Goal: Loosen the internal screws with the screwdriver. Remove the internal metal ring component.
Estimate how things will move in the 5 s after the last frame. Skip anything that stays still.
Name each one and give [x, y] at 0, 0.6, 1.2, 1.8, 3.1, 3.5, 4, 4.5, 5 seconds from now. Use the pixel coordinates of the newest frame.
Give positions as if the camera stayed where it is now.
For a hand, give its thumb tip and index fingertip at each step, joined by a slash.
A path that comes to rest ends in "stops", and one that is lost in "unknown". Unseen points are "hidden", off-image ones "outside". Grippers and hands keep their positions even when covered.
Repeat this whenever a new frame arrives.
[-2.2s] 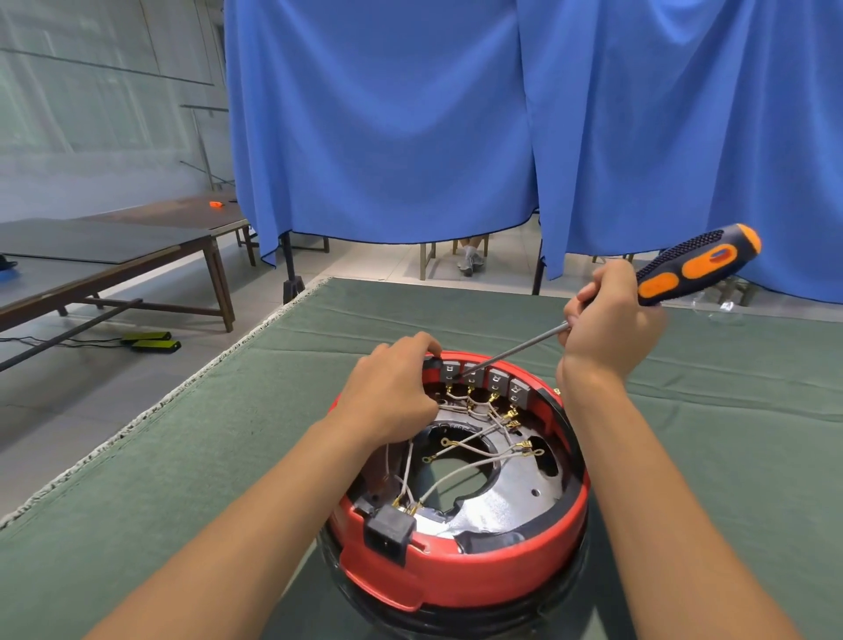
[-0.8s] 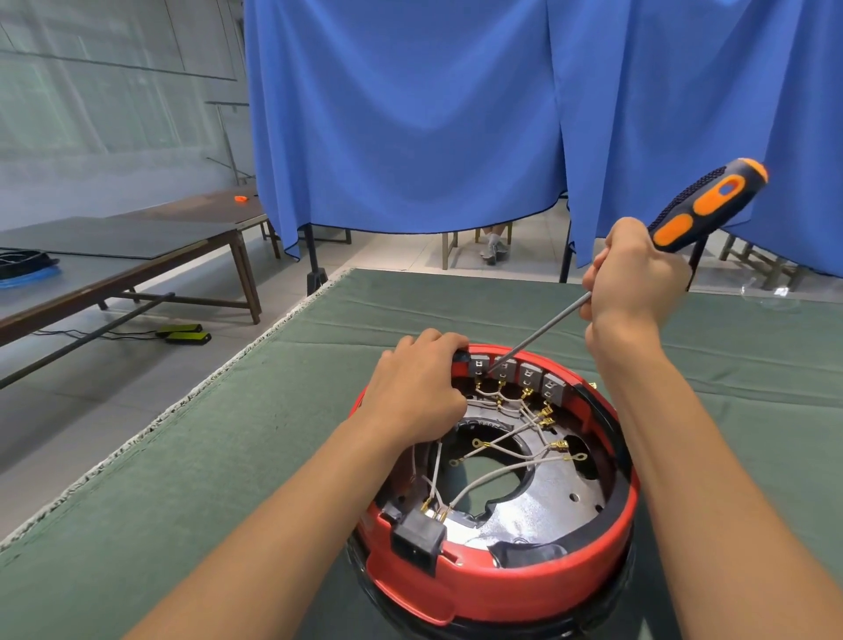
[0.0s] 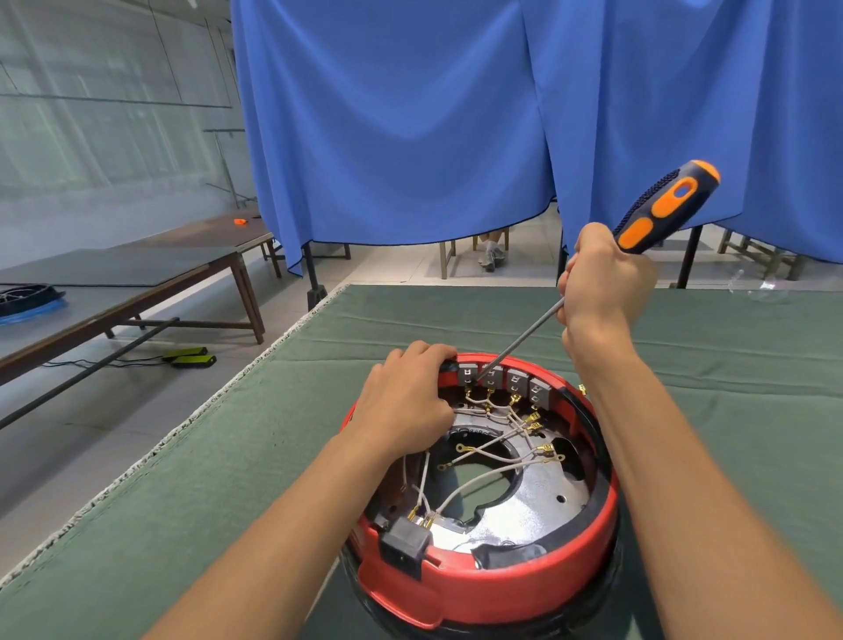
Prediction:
black and orange screwdriver: [616, 248] [620, 256] [616, 275] [623, 266] [605, 251] [631, 248] [689, 226] [637, 324] [589, 364]
left hand: [439, 396]/[456, 340] [437, 395]/[455, 342] [441, 392]/[455, 341] [443, 391]/[453, 341] [443, 394]/[458, 337] [439, 393]/[457, 338] [453, 388]/[470, 395] [478, 411]/[496, 392] [483, 403]/[487, 407]
right hand: [577, 243]/[580, 254] [582, 244]/[584, 271] [570, 264]/[553, 293] [578, 261]/[583, 289] [565, 248]/[584, 270] [578, 242]/[594, 270] [637, 205]/[620, 244] [570, 306]/[574, 311] [536, 354]/[543, 337]

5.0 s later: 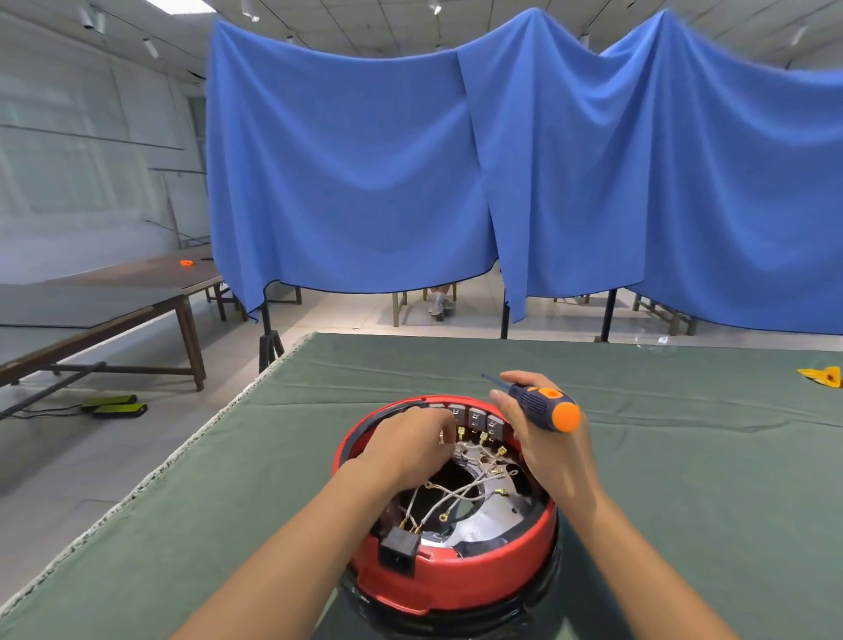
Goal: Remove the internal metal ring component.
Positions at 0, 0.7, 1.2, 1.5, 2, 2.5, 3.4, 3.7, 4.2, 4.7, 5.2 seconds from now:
black and orange screwdriver: [532, 401] [533, 399] [533, 375] [577, 368] [571, 406] [523, 403] [550, 378] [565, 369] [589, 363] [555, 357] [519, 377]
round red and black appliance housing: [448, 511] [449, 510] [447, 511] [447, 511] [447, 505] [443, 510] [372, 541] [405, 522] [418, 515] stops
white wire with brass terminals: [477, 451] [453, 351] [474, 357] [535, 365] [538, 405] [535, 416] [527, 442] stops
left hand: [450, 437]/[454, 440] [424, 378]/[420, 384] [451, 395]/[453, 370] [442, 412]/[475, 361] [427, 414]/[426, 392] [398, 404]/[401, 393] [383, 420]/[427, 418] [487, 474]/[527, 492] [411, 410]/[417, 383] [395, 413]/[424, 387] [400, 412]/[423, 385]
right hand: [493, 394]/[498, 381] [495, 392]/[501, 387] [488, 366]/[494, 361] [542, 360]/[546, 361] [543, 401]/[551, 404] [488, 396]/[499, 399] [514, 373]/[514, 381] [525, 361]/[526, 369] [551, 347]/[551, 349] [508, 341]/[513, 362] [503, 348]/[494, 348]

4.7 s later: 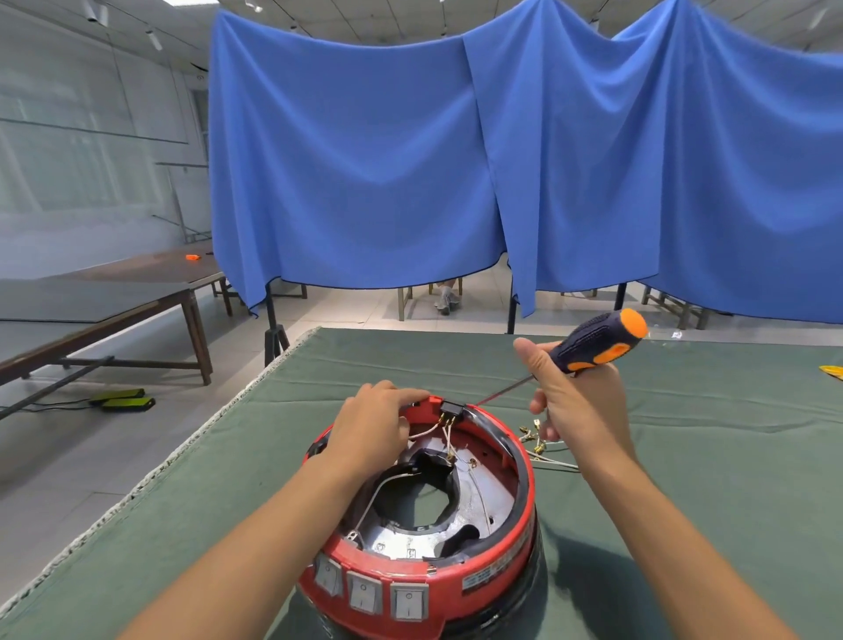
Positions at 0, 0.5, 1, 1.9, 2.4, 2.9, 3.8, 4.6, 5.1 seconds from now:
black and orange screwdriver: [569, 355] [530, 376] [522, 405] [575, 460] [573, 461] [555, 456] [589, 446] [576, 435] [594, 423]
left hand: [399, 412]/[430, 385] [405, 411]/[429, 383] [416, 410]/[427, 383] [417, 408]/[438, 413] [414, 410]/[428, 384] [412, 411]/[429, 382] [410, 412]/[429, 384] stops
right hand: [519, 338]/[524, 360] [514, 346]/[503, 346] [504, 422]/[508, 390] [560, 451]/[580, 466] [559, 453]/[571, 469] [556, 454]/[571, 465] [559, 448]/[586, 457] [552, 437]/[586, 443] [565, 430]/[589, 427]

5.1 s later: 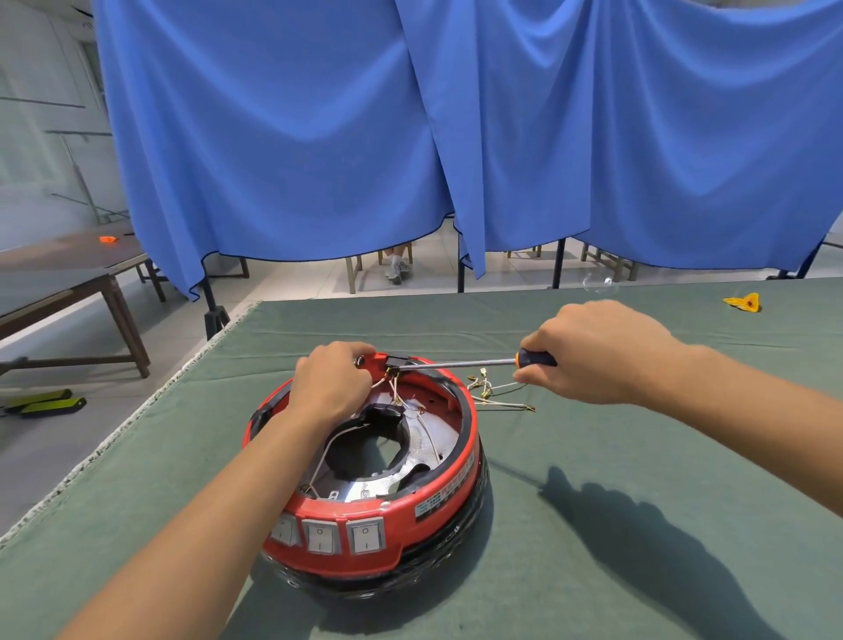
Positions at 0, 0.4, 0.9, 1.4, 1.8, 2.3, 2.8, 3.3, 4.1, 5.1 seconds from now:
black and orange screwdriver: [529, 359] [481, 394] [525, 345] [509, 387] [521, 365] [532, 352] [497, 386] [515, 374] [493, 395] [536, 375]
right hand: [504, 368]/[526, 364] [491, 389]/[511, 404] [504, 355]/[532, 352] [488, 392]/[508, 391] [500, 365]/[529, 365] [511, 358]/[534, 355] [496, 383]/[511, 391] [498, 377]/[521, 377] [475, 395]/[490, 392] [511, 375]/[530, 374]

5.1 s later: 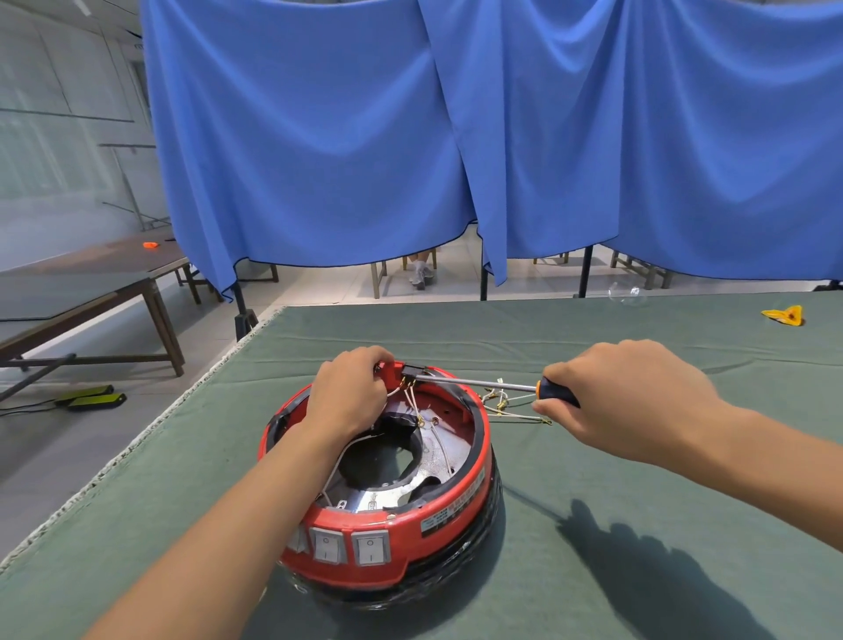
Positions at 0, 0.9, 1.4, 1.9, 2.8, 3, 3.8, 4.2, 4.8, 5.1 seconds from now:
black and orange screwdriver: [549, 389] [532, 398] [542, 387] [554, 382] [511, 413] [504, 424] [519, 435] [490, 428] [489, 409] [491, 408]
round red and black appliance housing: [382, 483] [383, 485] [383, 485] [382, 485] [456, 441] [455, 440] [453, 441] [421, 425] stops
left hand: [372, 373]/[392, 353] [393, 358]/[399, 353] [388, 357]/[393, 354] [387, 358]/[394, 355] [373, 370]/[370, 402] [364, 382]/[365, 417] [372, 378]/[363, 429] [338, 382]/[332, 430] stops
right hand: [523, 389]/[544, 388] [507, 396]/[560, 412] [517, 392]/[546, 397] [529, 384]/[558, 389] [492, 407]/[525, 421] [488, 415]/[539, 434] [494, 431]/[545, 448] [466, 427]/[529, 439] [467, 412]/[516, 414] [468, 411]/[513, 414]

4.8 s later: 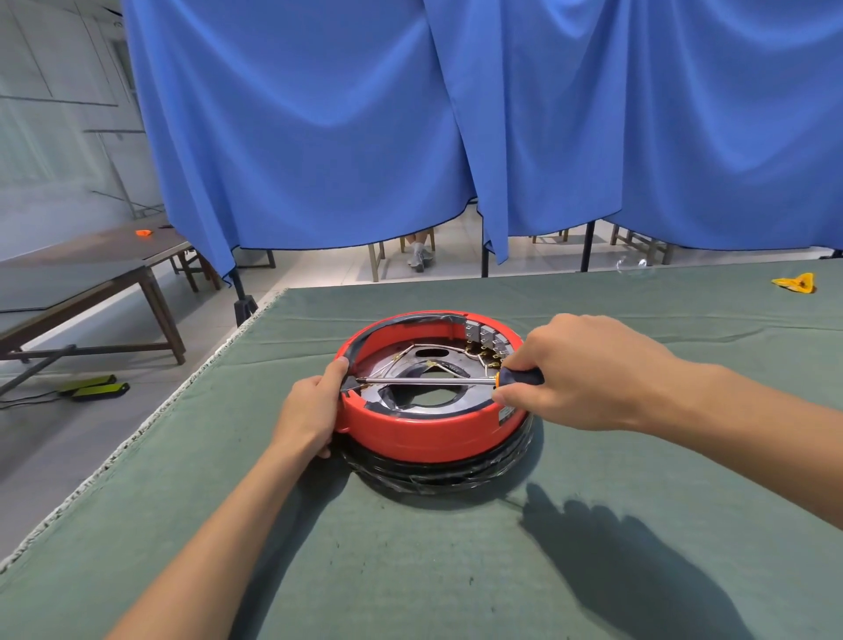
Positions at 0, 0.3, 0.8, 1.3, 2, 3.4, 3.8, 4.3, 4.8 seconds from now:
black and orange screwdriver: [508, 379] [510, 377] [484, 387] [434, 394] [511, 386] [475, 388] [434, 386] [513, 380] [521, 379]
round red and black appliance housing: [436, 401] [438, 402] [431, 400] [426, 401] [441, 401] [427, 393] [409, 394] [437, 394] [443, 392]
left hand: [344, 356]/[339, 407] [343, 356]/[345, 406] [342, 356]/[348, 405] [343, 356]/[348, 405] [347, 360]/[339, 407] [342, 356]/[351, 404] [344, 354]/[351, 403] [349, 359]/[360, 400] [353, 354]/[359, 410]
right hand: [486, 382]/[536, 383] [487, 381]/[532, 383] [468, 383]/[519, 383] [456, 392]/[453, 390] [484, 387]/[541, 394] [472, 381]/[512, 381] [454, 385]/[448, 385] [502, 373]/[547, 373] [499, 383]/[566, 380]

